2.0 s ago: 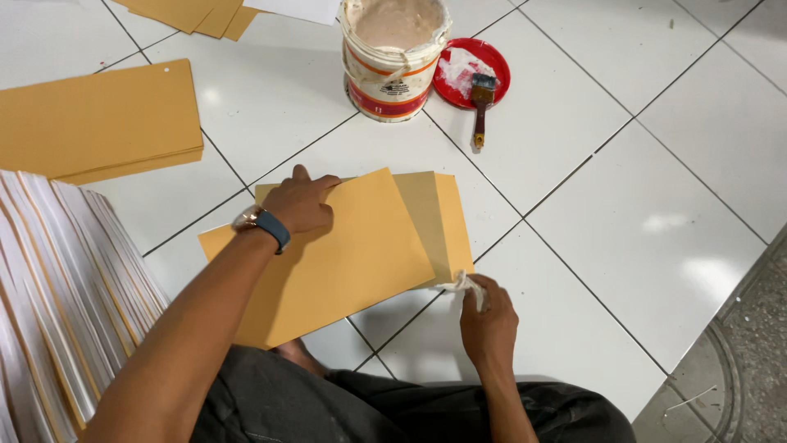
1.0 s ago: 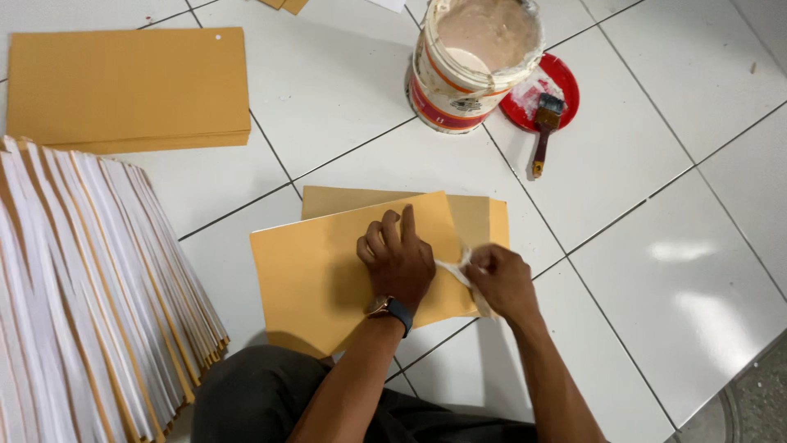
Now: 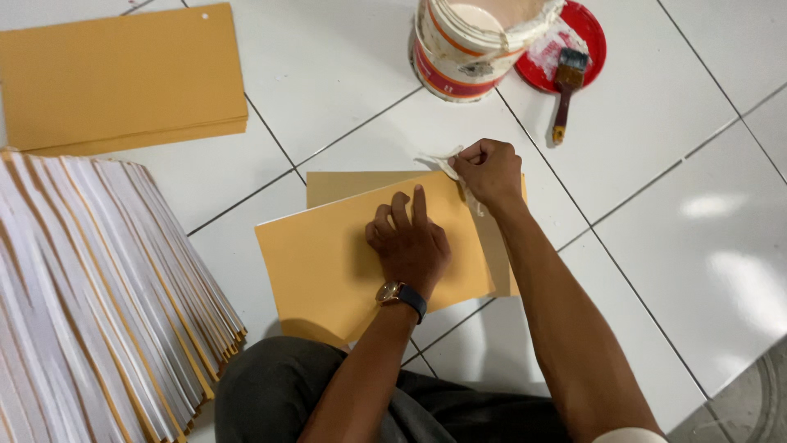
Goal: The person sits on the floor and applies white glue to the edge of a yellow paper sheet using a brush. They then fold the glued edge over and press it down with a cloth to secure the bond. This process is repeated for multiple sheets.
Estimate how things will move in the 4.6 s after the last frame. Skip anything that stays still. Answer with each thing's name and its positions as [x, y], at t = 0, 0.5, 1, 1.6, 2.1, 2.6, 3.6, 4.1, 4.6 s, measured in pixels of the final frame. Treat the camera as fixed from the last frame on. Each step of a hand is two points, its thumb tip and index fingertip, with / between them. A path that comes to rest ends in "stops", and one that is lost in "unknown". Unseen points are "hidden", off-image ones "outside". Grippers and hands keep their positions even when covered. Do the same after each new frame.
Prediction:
yellow paper envelope: [371, 253] [371, 255] [367, 251] [376, 246] [496, 306] hidden outside outside hidden
white cloth: [457, 176] [471, 215] [486, 357] [478, 364] stops
left hand: [426, 225]/[418, 189] [427, 226]/[421, 194] [425, 225]/[420, 196] [389, 281]/[386, 245] [307, 392]/[300, 327] unknown
right hand: [456, 163]/[459, 160] [467, 206]/[475, 203] [485, 345]/[486, 340] [404, 305]/[401, 315] [523, 412]/[523, 387] unknown

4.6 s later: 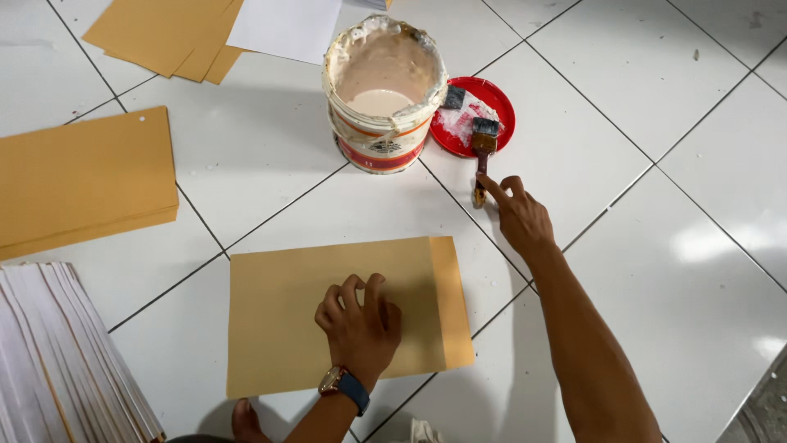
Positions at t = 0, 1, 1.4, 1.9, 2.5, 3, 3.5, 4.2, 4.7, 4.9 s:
brush with dark wooden handle: [482, 158] [484, 129] [466, 132] [513, 171] [484, 240] [458, 360] [451, 366] [434, 277] [434, 311] [452, 422]
right hand: [511, 206]/[482, 176] [503, 142]/[480, 124] [481, 141]/[461, 125] [545, 159]/[526, 166] [503, 234]/[493, 237] [473, 369]/[458, 359] [465, 385]/[450, 368] [449, 306]/[437, 293] [451, 353]/[436, 326] [458, 440]/[447, 417]

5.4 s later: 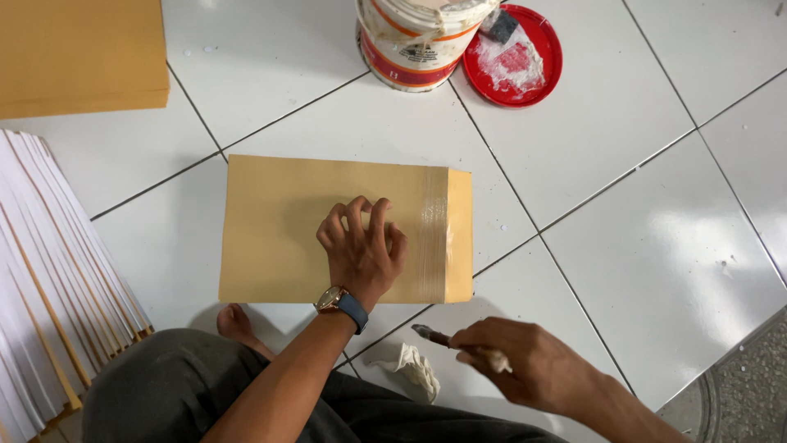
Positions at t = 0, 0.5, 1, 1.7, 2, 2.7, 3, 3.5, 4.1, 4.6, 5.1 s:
white cloth: [414, 369] [414, 369] [414, 369] [414, 369] [414, 369] [414, 369] [414, 369] [414, 369] [415, 367] [440, 245] [440, 207]
brush with dark wooden handle: [457, 345] [480, 132] [464, 336] [525, 107] stops
left hand: [387, 230]/[387, 208] [389, 232]/[389, 211] [383, 228]/[381, 207] [385, 229]/[384, 211] [386, 231]/[383, 215] [399, 239]/[411, 232] [400, 234]/[408, 228] [434, 245]/[412, 251] [419, 245]/[412, 254] stops
right hand: [463, 359]/[449, 341] [481, 128]/[476, 124] [477, 341]/[462, 328] [483, 266]/[477, 262] [464, 317]/[453, 309] [463, 285]/[456, 287] [443, 282]/[445, 264] [427, 286]/[432, 265] [412, 359]/[416, 347] [437, 237]/[447, 231] [441, 199]/[451, 197]

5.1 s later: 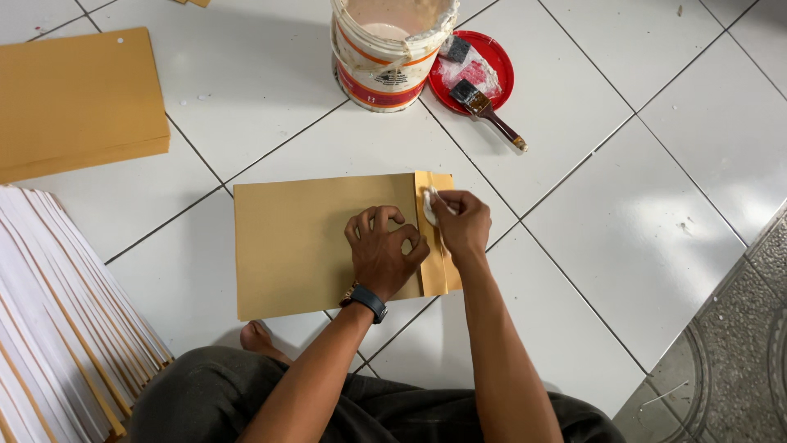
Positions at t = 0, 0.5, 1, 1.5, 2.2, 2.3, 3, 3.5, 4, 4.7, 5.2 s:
white cloth: [430, 207] [434, 221] [431, 200] [431, 205] [428, 189] [432, 214] [445, 293] [419, 202] [406, 177] [421, 207] [416, 207]
left hand: [418, 237]/[407, 251] [420, 238]/[405, 250] [421, 237]/[407, 249] [419, 239]/[407, 248] [418, 239]/[406, 248] [418, 238]/[405, 248] [420, 241]/[407, 244] [419, 241]/[403, 240] [418, 244]/[405, 240] [415, 246]/[405, 239] [399, 252]/[409, 218]
right hand: [430, 198]/[438, 196] [429, 209]/[439, 208] [431, 188]/[435, 186] [429, 188]/[436, 190] [424, 176]/[433, 176] [432, 203]/[439, 204] [438, 286]/[447, 286] [413, 194]/[423, 190] [405, 165]/[413, 165] [417, 203]/[427, 206] [413, 203]/[420, 198]

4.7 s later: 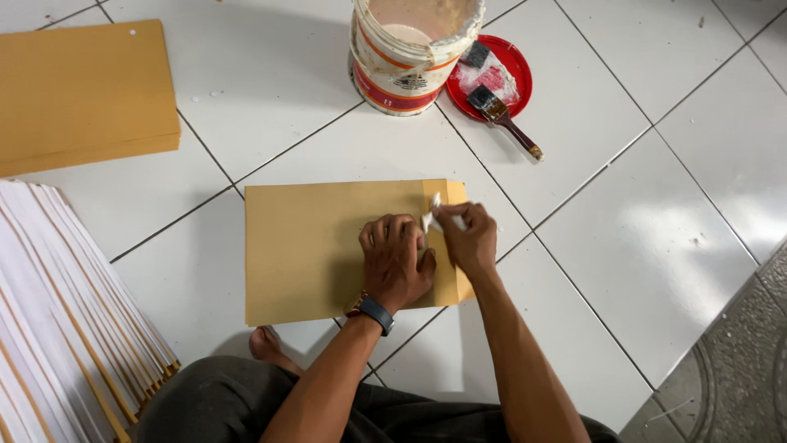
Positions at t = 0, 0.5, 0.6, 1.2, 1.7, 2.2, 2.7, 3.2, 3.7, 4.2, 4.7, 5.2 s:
white cloth: [434, 215] [432, 217] [433, 243] [440, 240] [450, 303] [454, 280] [449, 214] [448, 202] [444, 311] [445, 361] [476, 410] [476, 410]
left hand: [427, 255]/[417, 249] [412, 262]/[424, 227] [410, 256]/[423, 218] [409, 246]/[425, 215] [430, 250]/[424, 219] [429, 251]/[424, 217] [431, 250]/[427, 212] [431, 250]/[428, 213] [428, 250]/[424, 212] [427, 250]/[422, 217] [416, 253]/[422, 220] [381, 325]/[398, 278]
right hand: [431, 212]/[441, 215] [427, 211]/[433, 206] [428, 241]/[434, 233] [435, 234]/[441, 230] [446, 292]/[452, 294] [454, 275]/[462, 269] [446, 202]/[456, 202] [443, 188]/[455, 186] [436, 292]/[463, 292] [449, 366]/[454, 345] [437, 287]/[452, 269] [456, 271]/[448, 275]

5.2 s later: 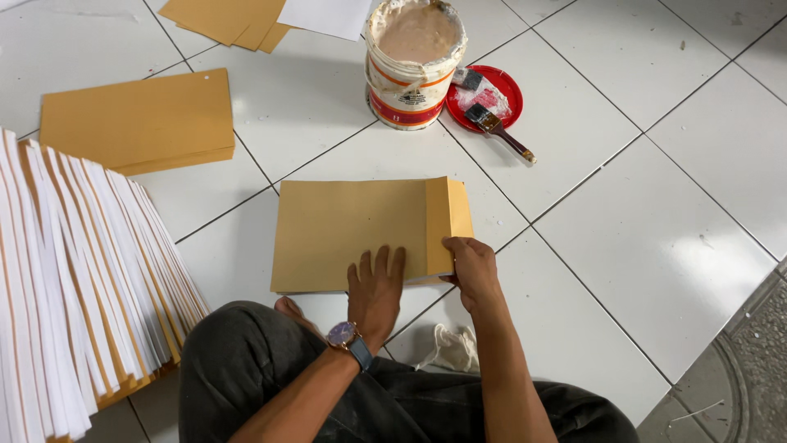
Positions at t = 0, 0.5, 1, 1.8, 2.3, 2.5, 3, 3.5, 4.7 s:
yellow paper envelope: [363, 234] [363, 196] [355, 235] [345, 241] [345, 237] [346, 237] [346, 236] [346, 236] [356, 244]
white cloth: [453, 349] [440, 347] [463, 265] [405, 184] [405, 170] [413, 185] [407, 168] [411, 168] [393, 398]
left hand: [385, 289]/[399, 248] [317, 169]/[352, 134] [367, 208]/[368, 175] [405, 213]/[386, 180] [405, 210]/[388, 177] [406, 211]/[389, 180] [406, 210]/[388, 176] [406, 209]/[389, 175] [324, 323]/[331, 297]
right hand: [447, 238]/[443, 246] [455, 339]/[443, 333] [469, 265]/[476, 248] [411, 184]/[415, 178] [415, 177]/[421, 173] [422, 196]/[426, 192] [414, 176]/[422, 172] [414, 175]/[423, 168] [356, 316]/[364, 299]

